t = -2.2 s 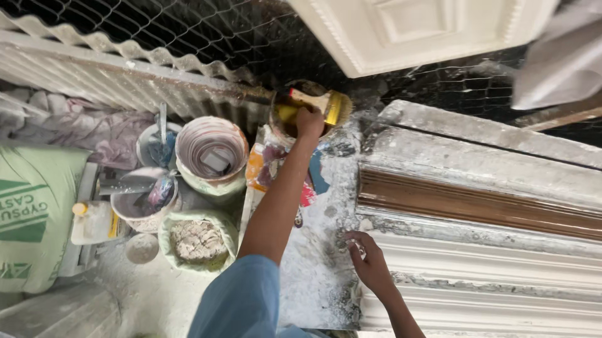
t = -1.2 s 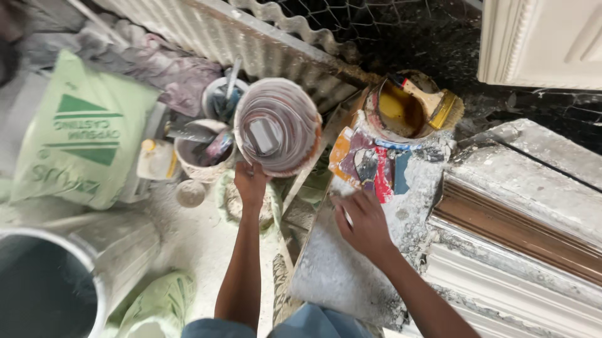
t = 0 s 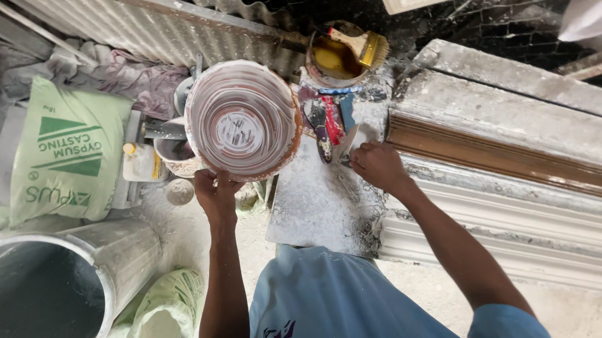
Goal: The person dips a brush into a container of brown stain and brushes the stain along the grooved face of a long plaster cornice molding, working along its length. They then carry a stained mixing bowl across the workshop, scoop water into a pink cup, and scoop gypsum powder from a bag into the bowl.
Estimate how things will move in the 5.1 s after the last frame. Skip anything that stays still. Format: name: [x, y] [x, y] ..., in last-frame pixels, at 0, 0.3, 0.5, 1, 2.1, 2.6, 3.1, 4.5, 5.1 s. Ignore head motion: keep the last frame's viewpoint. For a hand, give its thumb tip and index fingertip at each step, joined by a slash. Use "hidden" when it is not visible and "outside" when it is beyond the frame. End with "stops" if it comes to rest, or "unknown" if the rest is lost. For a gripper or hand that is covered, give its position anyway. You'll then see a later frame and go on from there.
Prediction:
plaster-stained orange mixing bowl: [243, 120] [268, 111] [283, 106] [465, 155] outside outside outside outside outside
small gray rectangular scraper: [356, 143] [353, 148] [342, 150] hidden hidden hidden hidden hidden hidden
left hand: [224, 170]/[219, 175] [244, 162]/[236, 165] [254, 159]/[247, 162] [402, 190]/[395, 190] outside outside outside outside outside
right hand: [352, 164]/[358, 163] [345, 168]/[350, 165] [331, 173]/[338, 168] [464, 221]/[460, 209] outside outside outside outside outside

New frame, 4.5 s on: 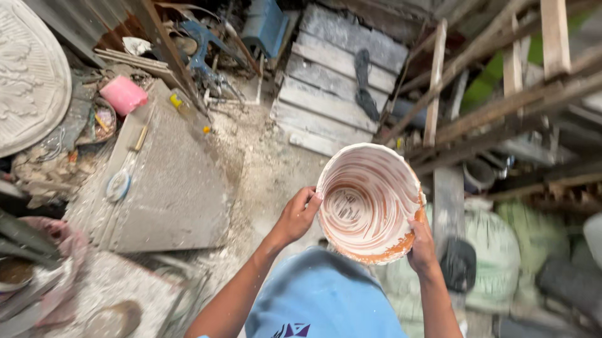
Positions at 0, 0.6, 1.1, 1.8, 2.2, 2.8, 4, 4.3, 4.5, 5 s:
plaster-stained orange mixing bowl: [370, 203] [315, 71] [281, 5] [272, 46] [290, 59] [276, 135] [248, 171] stops
pink plastic water cup: [123, 95] [123, 95] [123, 95] [123, 95] [123, 95] [123, 95] hidden hidden [238, 165] [214, 116]
left hand: [318, 196]/[319, 198] [294, 103]/[291, 114] [267, 43]/[266, 61] [303, 84]/[312, 88] [325, 87]/[327, 92] [301, 136]/[302, 137] unknown
right hand: [411, 221]/[408, 202] [345, 61]/[333, 57] [299, 1]/[286, 4] [237, 39]/[229, 55] [254, 51]/[251, 68] [262, 117]/[252, 126] [229, 88]/[221, 89] [226, 94]/[219, 95] [221, 99]/[215, 99] [210, 101]/[205, 102]

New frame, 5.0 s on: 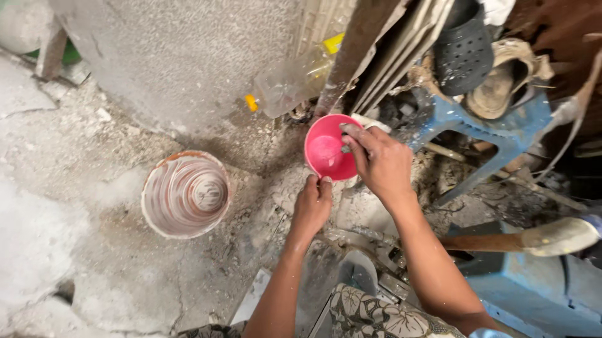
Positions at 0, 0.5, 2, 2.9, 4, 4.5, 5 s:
left hand: [325, 182]/[322, 184] [321, 183]/[316, 192] [316, 187]/[313, 194] [316, 185]/[313, 198] stops
right hand: [346, 140]/[346, 129] [359, 137]/[354, 122] [376, 145]/[355, 131] [375, 149]/[353, 135] [375, 146]/[352, 131] [377, 143]/[355, 128] [378, 143]/[356, 128]

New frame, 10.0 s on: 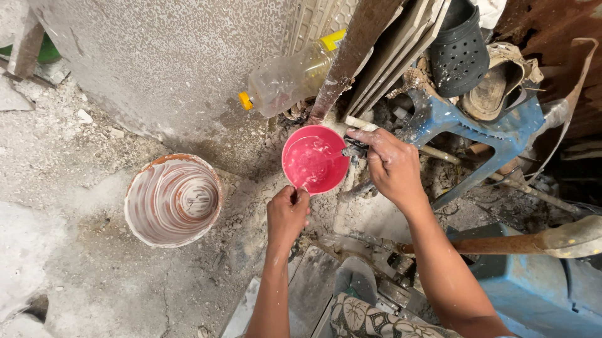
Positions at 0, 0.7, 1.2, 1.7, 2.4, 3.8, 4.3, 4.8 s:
pink plastic water cup: [315, 160] [327, 160] stops

